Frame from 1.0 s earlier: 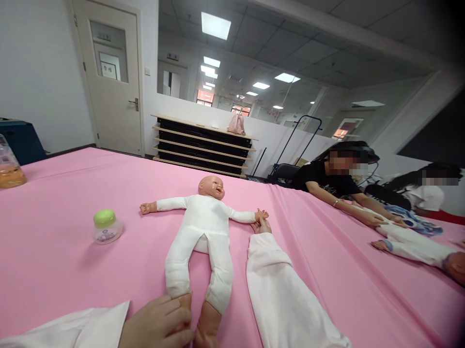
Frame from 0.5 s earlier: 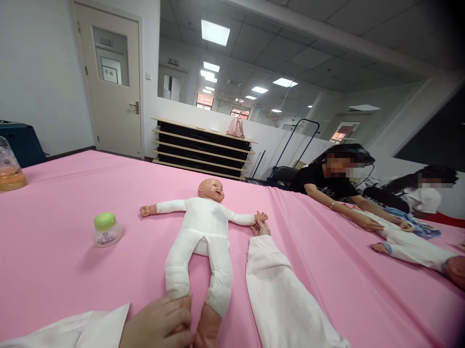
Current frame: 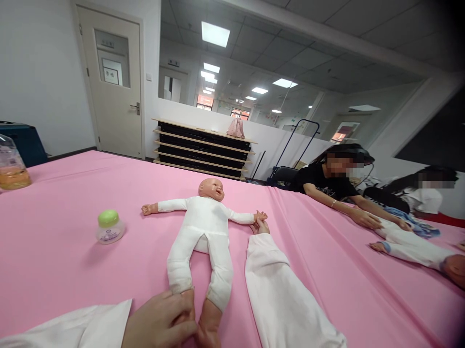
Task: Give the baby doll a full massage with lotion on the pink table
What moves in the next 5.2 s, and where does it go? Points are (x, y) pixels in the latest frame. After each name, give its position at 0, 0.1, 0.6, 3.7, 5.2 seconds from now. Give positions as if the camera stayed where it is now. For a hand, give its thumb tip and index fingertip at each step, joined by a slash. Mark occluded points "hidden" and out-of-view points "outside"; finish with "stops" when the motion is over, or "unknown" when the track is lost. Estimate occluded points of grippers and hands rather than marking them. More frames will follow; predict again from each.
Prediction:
left hand: (197, 331)/(191, 332) (197, 335)/(191, 328) (182, 325)/(180, 316) (164, 266)/(176, 251) (193, 334)/(191, 336)
right hand: (255, 214)/(257, 211) (255, 214)/(257, 211) (260, 214)/(264, 212) (252, 198)/(257, 195) unknown

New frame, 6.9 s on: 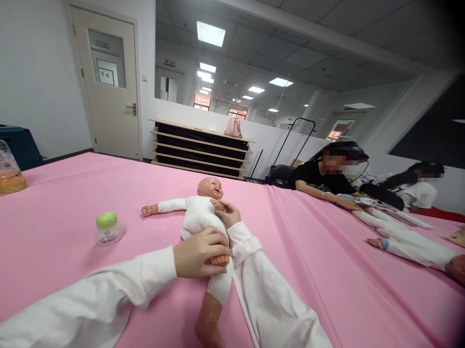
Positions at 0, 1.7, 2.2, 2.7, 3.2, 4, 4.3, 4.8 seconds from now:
left hand: (226, 269)/(231, 259) (157, 293)/(161, 272) (237, 273)/(240, 267) (210, 288)/(216, 281) (196, 319)/(202, 318) (175, 225)/(182, 216) (159, 213)/(160, 203) (157, 215)/(160, 203)
right hand: (216, 209)/(218, 201) (262, 204)/(266, 200) (206, 207)/(204, 198) (236, 200)/(235, 198) unknown

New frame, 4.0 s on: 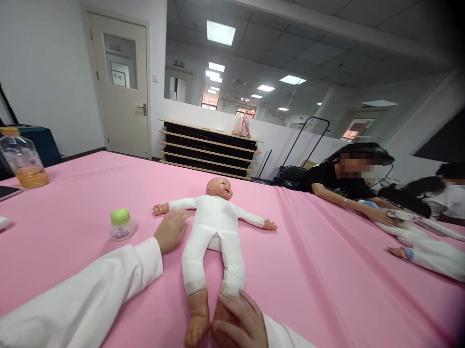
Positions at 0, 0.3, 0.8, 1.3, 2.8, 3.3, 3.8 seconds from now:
baby doll in white bodysuit: (216, 227) (215, 229) (214, 229) (216, 229) (215, 218) stops
left hand: (185, 225)/(191, 216) (168, 212)/(170, 203) (167, 214)/(169, 203) (198, 201)/(203, 192) (269, 216)/(269, 213) (271, 219)/(271, 216) (268, 214)/(269, 212)
right hand: outside/(217, 322) (243, 336)/(232, 305) outside/(224, 327) (256, 225)/(254, 223) (260, 216)/(259, 213) (261, 219)/(258, 219) (260, 218)/(255, 218)

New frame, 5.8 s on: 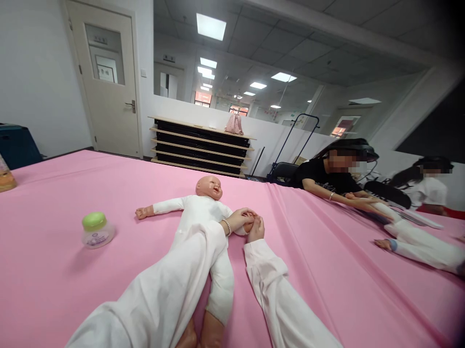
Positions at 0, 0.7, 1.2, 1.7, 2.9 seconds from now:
baby doll in white bodysuit: (202, 217) (202, 215) (202, 228) (191, 224) (205, 216)
right hand: (256, 215)/(251, 217) (263, 215)/(258, 217) (266, 222)/(272, 218) (165, 189)/(163, 181) (156, 195)/(151, 192)

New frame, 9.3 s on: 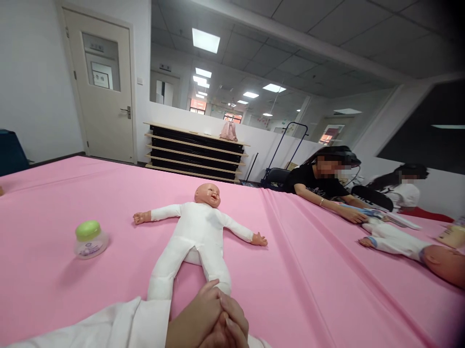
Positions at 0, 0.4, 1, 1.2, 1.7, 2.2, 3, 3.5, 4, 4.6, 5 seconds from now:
right hand: (210, 331)/(211, 309) (234, 307)/(220, 281) (230, 270)/(225, 252) (227, 255)/(227, 245) (225, 265)/(222, 250) (223, 264)/(220, 250) (219, 271)/(220, 257) (218, 269)/(218, 256) (218, 272)/(216, 263) (218, 272)/(216, 263) (219, 275)/(221, 262)

